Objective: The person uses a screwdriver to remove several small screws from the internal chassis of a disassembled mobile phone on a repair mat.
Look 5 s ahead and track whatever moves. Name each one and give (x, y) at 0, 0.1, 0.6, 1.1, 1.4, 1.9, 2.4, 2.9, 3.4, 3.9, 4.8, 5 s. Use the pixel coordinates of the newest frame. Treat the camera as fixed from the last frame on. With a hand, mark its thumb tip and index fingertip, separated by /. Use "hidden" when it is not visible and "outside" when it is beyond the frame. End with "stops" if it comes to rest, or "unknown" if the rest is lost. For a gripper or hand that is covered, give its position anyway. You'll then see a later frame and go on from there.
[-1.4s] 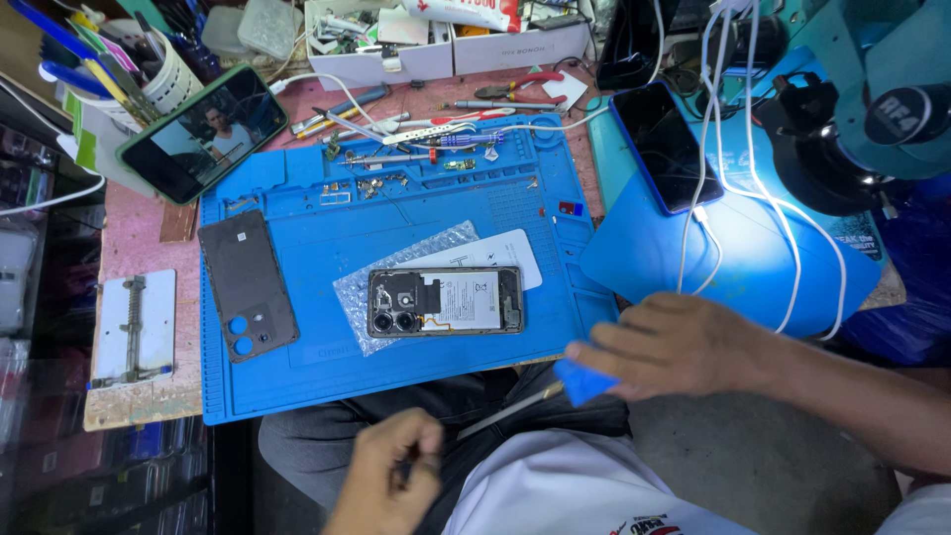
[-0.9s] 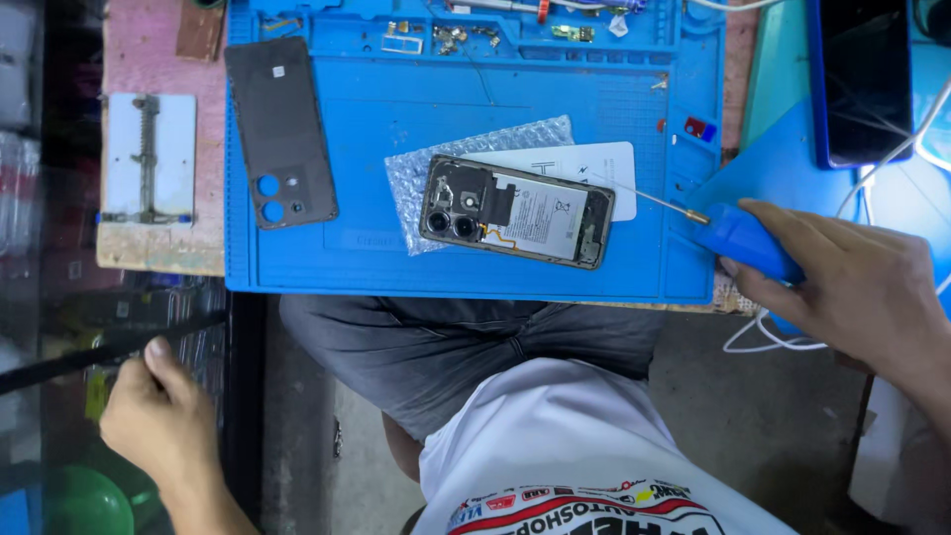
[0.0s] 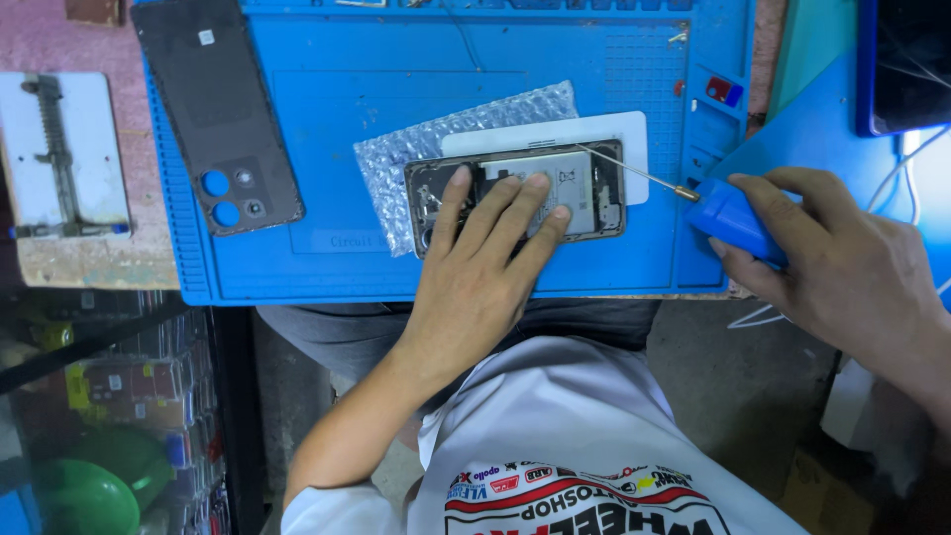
blue electric screwdriver: (728, 215) (718, 215) (701, 189) (672, 182) (646, 174) (610, 159) (604, 169) (606, 174) (602, 179) (620, 176) (635, 181) (626, 178)
left hand: (538, 262)/(556, 213) (531, 260)/(554, 211) (534, 247)/(551, 207) (525, 262)/(543, 219) (525, 265)/(541, 223) (533, 270)/(547, 234) stops
right hand: (719, 254)/(742, 186) (709, 251)/(733, 183) (701, 228)/(713, 156) (676, 217)/(676, 153) (653, 209)/(656, 137) (615, 194)/(615, 123) (610, 206)/(606, 131) (609, 209)/(608, 138) (610, 218)/(603, 143) (621, 208)/(625, 141) (629, 214)/(637, 148) (631, 212)/(630, 145)

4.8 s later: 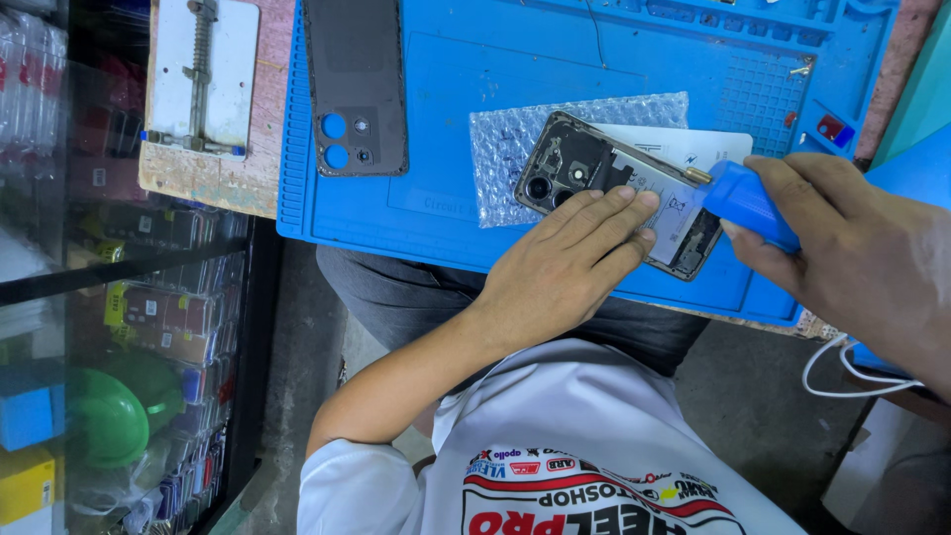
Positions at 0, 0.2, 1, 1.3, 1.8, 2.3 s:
blue electric screwdriver: (744, 199) (736, 194) (742, 182) (731, 176) (720, 177) (727, 192)
opened phone with exposed battery: (620, 196) (619, 195) (621, 196) (622, 196) (630, 189) (638, 189)
right hand: (728, 230)/(756, 167) (730, 229)/(750, 163) (735, 215)/(759, 158) (724, 205)/(748, 143) (715, 212)/(736, 147) (720, 231)/(745, 162)

